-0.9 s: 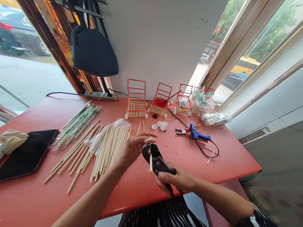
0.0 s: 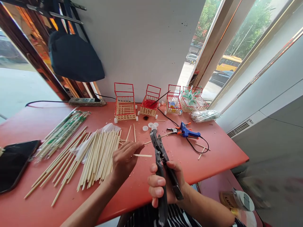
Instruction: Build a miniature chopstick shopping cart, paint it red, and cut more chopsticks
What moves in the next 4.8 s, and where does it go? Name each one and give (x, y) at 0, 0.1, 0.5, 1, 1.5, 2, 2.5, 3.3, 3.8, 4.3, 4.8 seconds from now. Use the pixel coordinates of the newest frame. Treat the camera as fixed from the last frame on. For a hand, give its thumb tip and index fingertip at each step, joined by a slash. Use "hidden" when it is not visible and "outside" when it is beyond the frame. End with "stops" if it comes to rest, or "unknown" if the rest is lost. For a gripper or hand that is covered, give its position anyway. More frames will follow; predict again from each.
black cutting pliers: (162, 167) (163, 170) (165, 168) (168, 169) (176, 155) (172, 150) (173, 127) (169, 126) (166, 127) stops
short wooden chopstick: (141, 156) (144, 161) (147, 159) (151, 164) (136, 146) (131, 149) (135, 151) (131, 148) (130, 148) (132, 148) (133, 149)
long wooden chopstick: (158, 138) (159, 140) (161, 141) (162, 144) (154, 136) (153, 138) (156, 142) (153, 140) stops
left hand: (142, 147)/(145, 146) (143, 148)/(147, 148) (145, 150)/(149, 149) (148, 152)/(152, 151) (147, 146)/(147, 152) (147, 145)/(148, 153) (151, 147)/(151, 157) (147, 147)/(149, 152) (148, 146)/(149, 153) (148, 146)/(149, 152) (149, 146)/(150, 154)
right hand: (166, 161)/(155, 170) (166, 163)/(154, 171) (169, 165)/(155, 170) (173, 165)/(156, 172) (182, 160)/(164, 169) (169, 153)/(171, 160) (164, 131)/(165, 138) (158, 131)/(158, 136) (154, 135)/(156, 138) stops

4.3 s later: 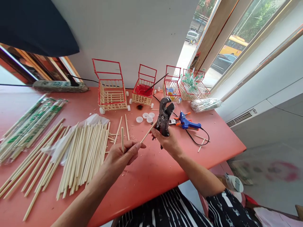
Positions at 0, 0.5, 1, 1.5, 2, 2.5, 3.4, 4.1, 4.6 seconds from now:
black cutting pliers: (164, 118) (166, 120) (166, 121) (163, 122) (161, 120) (168, 118) (171, 118) (168, 119) (168, 119)
short wooden chopstick: (123, 145) (125, 146) (124, 144) (123, 145) (123, 144) (118, 144) (143, 161) (141, 160) (129, 147)
long wooden chopstick: (148, 133) (148, 135) (151, 132) (149, 134) (147, 135) (143, 135) (150, 134) (150, 135) (149, 139)
left hand: (143, 142)/(144, 148) (144, 143)/(146, 151) (148, 144)/(147, 138) (144, 144)/(146, 140) (144, 142)/(147, 141) (141, 142)/(143, 138) (139, 147)/(144, 140) (139, 148)/(148, 138) (142, 148)/(145, 139)
right hand: (150, 127)/(151, 131) (152, 128)/(154, 131) (151, 131)/(153, 133) (149, 132)/(152, 133) (148, 130)/(150, 135) (158, 124)/(157, 127) (157, 127)/(159, 125) (154, 128)/(157, 127) (154, 127)/(157, 127)

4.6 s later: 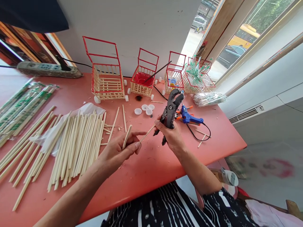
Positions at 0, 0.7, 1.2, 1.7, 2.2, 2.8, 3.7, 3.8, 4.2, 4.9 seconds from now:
black cutting pliers: (169, 113) (169, 113) (166, 114) (159, 140) (153, 134) (151, 135) (156, 136) (155, 137) (154, 136) (159, 122)
short wooden chopstick: (126, 140) (129, 138) (117, 134) (115, 133) (117, 133) (124, 132) (136, 139) (135, 140) (137, 139) (106, 132)
long wooden chopstick: (148, 133) (147, 134) (142, 124) (140, 126) (140, 128) (141, 127) (138, 144) (137, 145) (140, 138) (133, 128)
left hand: (140, 142)/(144, 132) (140, 144)/(145, 134) (137, 138)/(137, 132) (135, 137)/(138, 130) (136, 138)/(138, 132) (135, 139)/(138, 135) (142, 144)/(137, 152) (141, 144)/(136, 153) (140, 144)/(136, 152) (117, 122)/(128, 126)
right hand: (154, 121)/(157, 120) (153, 122)/(156, 121) (159, 119)/(156, 122) (155, 145)/(156, 150) (148, 143)/(157, 147) (148, 142)/(159, 148) (152, 141)/(166, 148) (152, 141)/(168, 147) (149, 140)/(166, 150) (157, 127)/(164, 141)

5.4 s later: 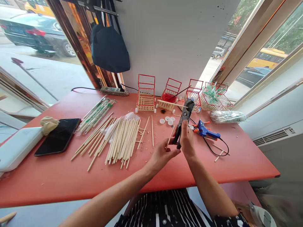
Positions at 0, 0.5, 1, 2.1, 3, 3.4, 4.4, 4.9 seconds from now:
black cutting pliers: (184, 121) (179, 124) (177, 140) (173, 145) (174, 147) (177, 145) (175, 144) (173, 144)
short wooden chopstick: (170, 137) (169, 141) (150, 141) (152, 149) (153, 150) (156, 145) (154, 150) (153, 151)
long wooden chopstick: (172, 104) (169, 109) (161, 143) (159, 151) (159, 152) (161, 149) stops
left hand: (183, 148)/(179, 139) (182, 151)/(177, 148) (163, 138)/(163, 141) (164, 149)/(161, 154) (163, 150)/(161, 156) (164, 147)/(163, 151) (165, 147)/(161, 154) (165, 147)/(161, 153)
right hand: (184, 120)/(173, 132) (173, 126)/(171, 139) (176, 149)/(186, 158) (173, 153)/(187, 159) (175, 154)/(188, 159) (177, 151)/(188, 157) (177, 148)/(187, 160) (177, 147)/(189, 158)

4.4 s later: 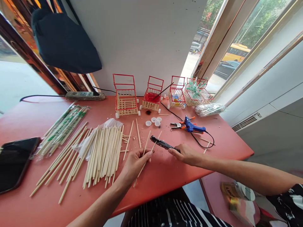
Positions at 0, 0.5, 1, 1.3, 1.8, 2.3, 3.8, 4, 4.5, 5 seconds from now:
black cutting pliers: (164, 145) (163, 145) (163, 146) (164, 146) (169, 134) (161, 117) (156, 127) (156, 128) stops
short wooden chopstick: (143, 156) (142, 157) (142, 158) (143, 159) (142, 154) (154, 136) (156, 130) stops
long wooden chopstick: (150, 153) (150, 154) (149, 156) (148, 161) (147, 154) (154, 141) (156, 129) (156, 129) (156, 127) (155, 126)
left hand: (155, 151)/(151, 159) (155, 150)/(152, 158) (154, 153)/(151, 161) (155, 153)/(151, 161) (151, 146)/(151, 148) (162, 134)/(157, 142) (157, 137)/(156, 141) (156, 139)/(155, 143) (154, 138)/(153, 143) (153, 137)/(153, 139)
right hand: (167, 149)/(178, 158) (167, 147)/(180, 156) (166, 149)/(181, 155) (166, 149)/(181, 156) (167, 144)/(176, 149) (155, 128)/(156, 130) (158, 132)/(157, 132) stops

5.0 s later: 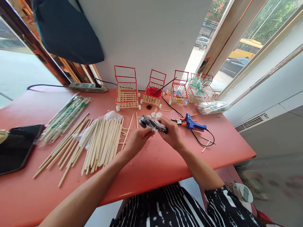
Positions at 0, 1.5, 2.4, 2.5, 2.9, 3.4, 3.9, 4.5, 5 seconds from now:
black cutting pliers: (153, 124) (173, 108) (172, 109) (169, 108) (163, 111) (159, 116) (173, 116) (177, 134) (179, 138)
short wooden chopstick: (154, 124) (161, 125) (161, 124) (159, 125) (155, 129) (154, 132) (153, 131) (158, 142) (161, 145)
long wooden chopstick: (155, 121) (162, 124) (163, 123) (160, 123) (156, 128) (155, 130) (154, 127) (161, 138) (164, 143)
left hand: (152, 132)/(152, 134) (159, 141)/(160, 141) (158, 133)/(162, 137) (158, 132)/(160, 137) (156, 134)/(157, 137) (156, 132)/(156, 136) (155, 133)/(155, 138) (162, 143)/(161, 149) (166, 147)/(164, 152)
right hand: (157, 127)/(154, 126) (163, 118)/(165, 118) (160, 119)/(162, 119) (159, 120)/(161, 120) (155, 124)/(156, 124) (154, 126)/(154, 127) (171, 124)/(167, 129) (183, 139)/(177, 144) (184, 145)/(185, 151)

